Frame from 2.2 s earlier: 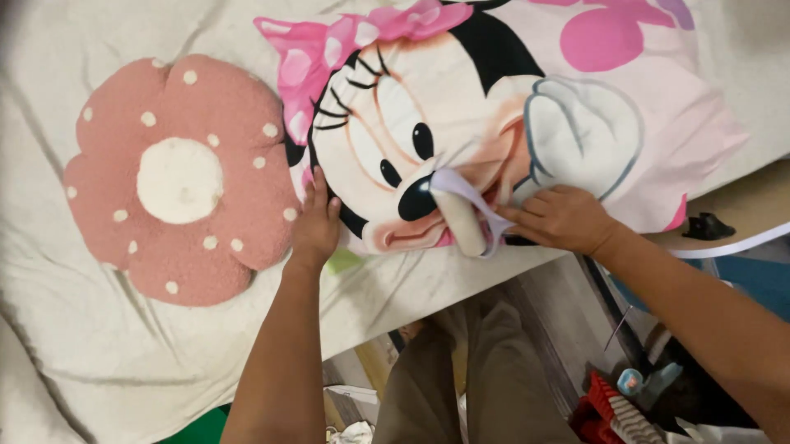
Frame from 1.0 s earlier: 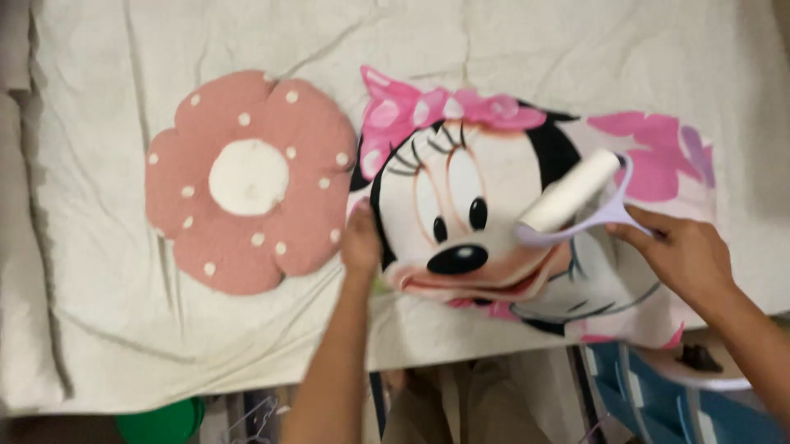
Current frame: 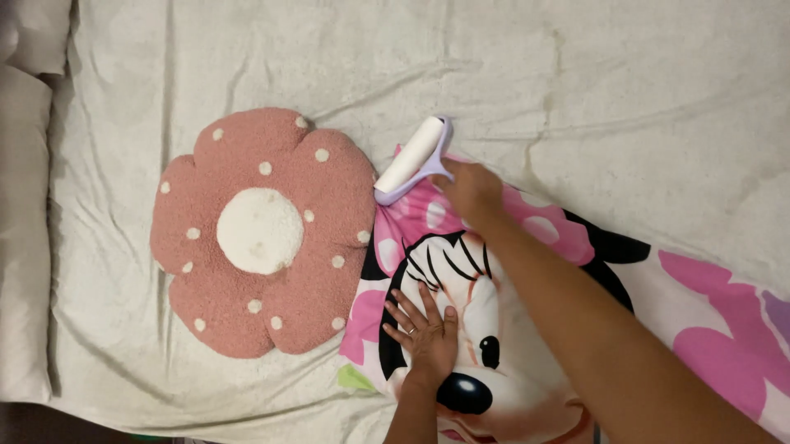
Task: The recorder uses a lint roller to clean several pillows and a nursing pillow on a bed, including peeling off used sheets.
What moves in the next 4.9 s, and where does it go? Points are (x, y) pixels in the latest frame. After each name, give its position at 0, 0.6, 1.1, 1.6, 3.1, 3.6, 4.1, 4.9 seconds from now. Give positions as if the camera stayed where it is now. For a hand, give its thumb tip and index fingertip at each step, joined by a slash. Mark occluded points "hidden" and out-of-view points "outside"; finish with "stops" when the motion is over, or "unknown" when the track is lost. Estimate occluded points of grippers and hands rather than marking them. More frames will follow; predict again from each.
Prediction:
purple lint roller: (420, 163) (658, 150) outside stops
Minnie Mouse pillow: (580, 358) (580, 358) (580, 358) (558, 352) outside outside outside outside
left hand: (452, 309)/(418, 284) (437, 312)/(403, 289) (428, 300)/(392, 273) (399, 310)/(381, 304) unknown
right hand: (433, 182)/(444, 162) (642, 202)/(676, 180) (641, 332)/(659, 291) outside unknown

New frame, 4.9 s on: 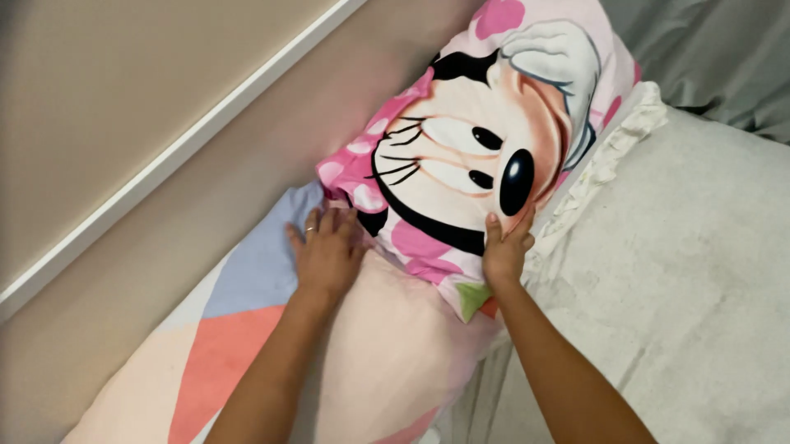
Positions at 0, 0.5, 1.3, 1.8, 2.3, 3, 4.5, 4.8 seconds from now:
Minnie Mouse pillow: (481, 142) (437, 181) (437, 181) (437, 181) (437, 181) hidden hidden hidden
left hand: (360, 234)/(344, 208) (338, 244)/(323, 239) outside/(610, 402) outside unknown
right hand: (489, 212)/(535, 201) (562, 241)/(583, 230) unknown

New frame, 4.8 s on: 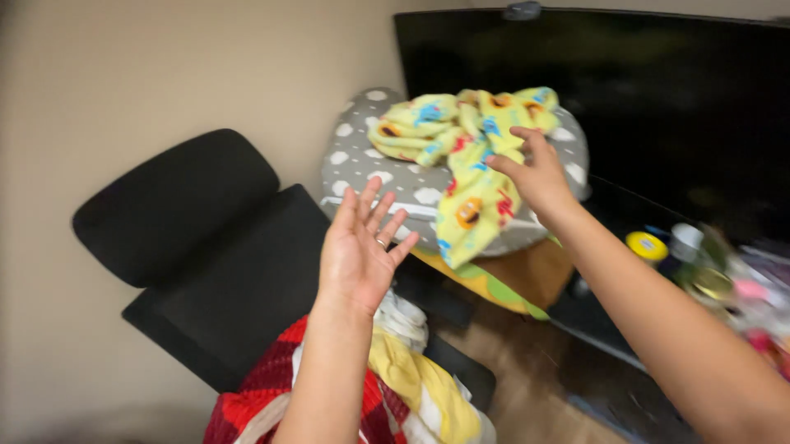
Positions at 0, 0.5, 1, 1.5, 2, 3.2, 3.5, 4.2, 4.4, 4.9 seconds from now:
yellow monster-print fleece: (467, 146) (487, 157) (395, 144) (287, 208) (242, 269) (348, 289) (354, 281) (334, 330) (336, 334) (234, 415)
gray cloud-print nursing pillow: (426, 191) (426, 191) (426, 191) (532, 242) (522, 212) (501, 225) (500, 229) (490, 238) (484, 238) (479, 227)
left hand: (346, 194)/(379, 181) (382, 168)/(391, 168) (371, 171)/(397, 160) (264, 244)/(278, 218) (233, 292)/(256, 270) (309, 297)/(325, 284) (374, 242)/(380, 252) (375, 264)/(401, 272) (331, 257)/(350, 254) (365, 260)/(393, 255)
right hand: (492, 164)/(512, 135) (483, 165)/(491, 140) (406, 144)/(389, 126) (443, 247)/(426, 207) (474, 184)/(462, 168) (444, 200)/(460, 168) (443, 208)/(462, 179) (445, 212)/(460, 201) (452, 208)/(461, 208) (457, 183)/(465, 189)

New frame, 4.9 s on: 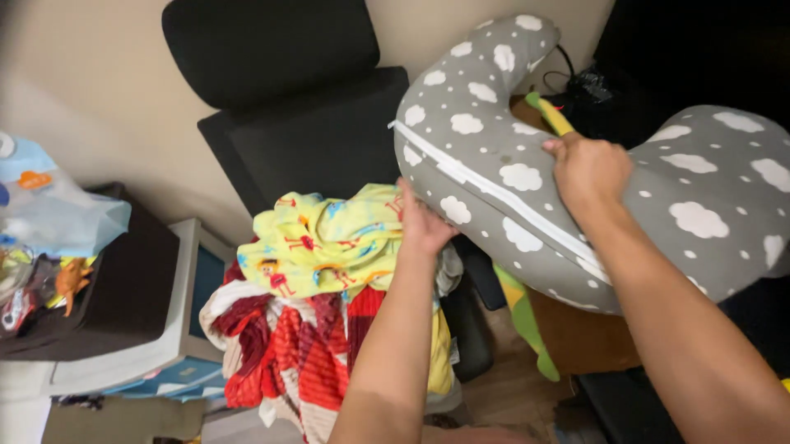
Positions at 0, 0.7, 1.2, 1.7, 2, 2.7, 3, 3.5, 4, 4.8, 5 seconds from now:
gray cloud-print nursing pillow: (555, 197) (425, 250) outside outside outside outside outside outside outside outside outside
left hand: (398, 182)/(438, 183) (223, 248)/(275, 206) outside outside outside outside outside outside outside outside outside
right hand: (551, 139)/(560, 151) (421, 228)/(429, 224) outside outside outside outside outside outside outside outside outside

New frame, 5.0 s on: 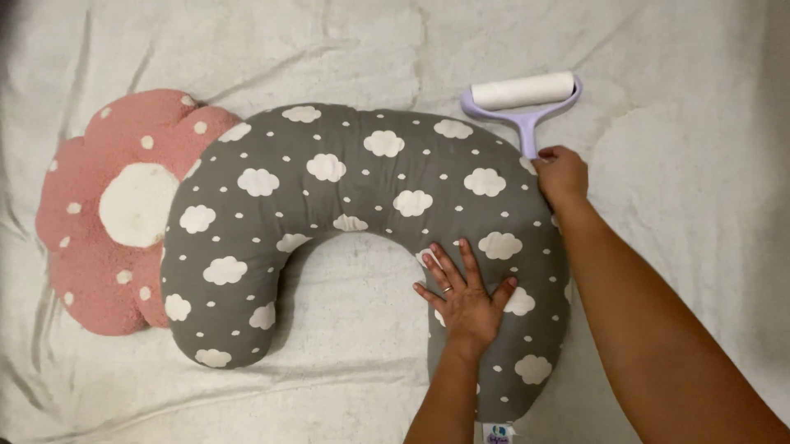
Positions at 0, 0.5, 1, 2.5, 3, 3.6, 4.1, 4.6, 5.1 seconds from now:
purple lint roller: (525, 106) (540, 92) (554, 306) (517, 326) (433, 187) (53, 80) outside (138, 179) (76, 248)
left hand: (515, 280)/(457, 240) (506, 277)/(449, 240) (435, 283)/(436, 256) (418, 327)/(458, 322) (295, 277)/(269, 254) (159, 262)/(153, 249) (88, 282)/(143, 259) (84, 296)/(136, 268) (14, 363)/(79, 320)
right hand: (533, 158)/(540, 152) (537, 150)/(551, 141) (556, 375)/(578, 352) (519, 388)/(533, 347) (508, 216)/(510, 172) (308, 117)/(290, 87) (209, 151)/(199, 113) (350, 173)/(357, 153) (220, 229)/(218, 212)

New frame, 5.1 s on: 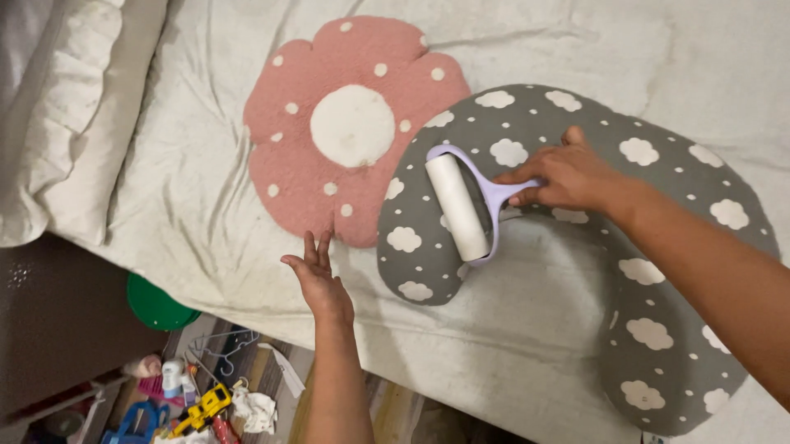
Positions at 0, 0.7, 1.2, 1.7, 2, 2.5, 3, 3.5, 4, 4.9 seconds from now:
purple lint roller: (474, 202) (495, 179) (556, 101) (565, 102) (516, 142) (470, 207) (381, 253) (608, 192) (665, 124) outside
left hand: (282, 260)/(310, 233) (329, 227)/(330, 210) (465, 203)/(427, 171) (463, 216)/(424, 185) (389, 206)/(389, 187) (264, 254)/(291, 227) (265, 264)/(291, 236) (482, 183)/(461, 154) (539, 207)/(513, 157) (529, 210)/(500, 157)
right hand: (511, 207)/(497, 186) (508, 236)/(520, 199) (561, 145)/(580, 118) (565, 169)/(588, 131) (522, 192)/(537, 158) (513, 238)/(510, 206) (420, 276)/(400, 258) (594, 251)/(618, 222) (650, 169)/(676, 150) outside

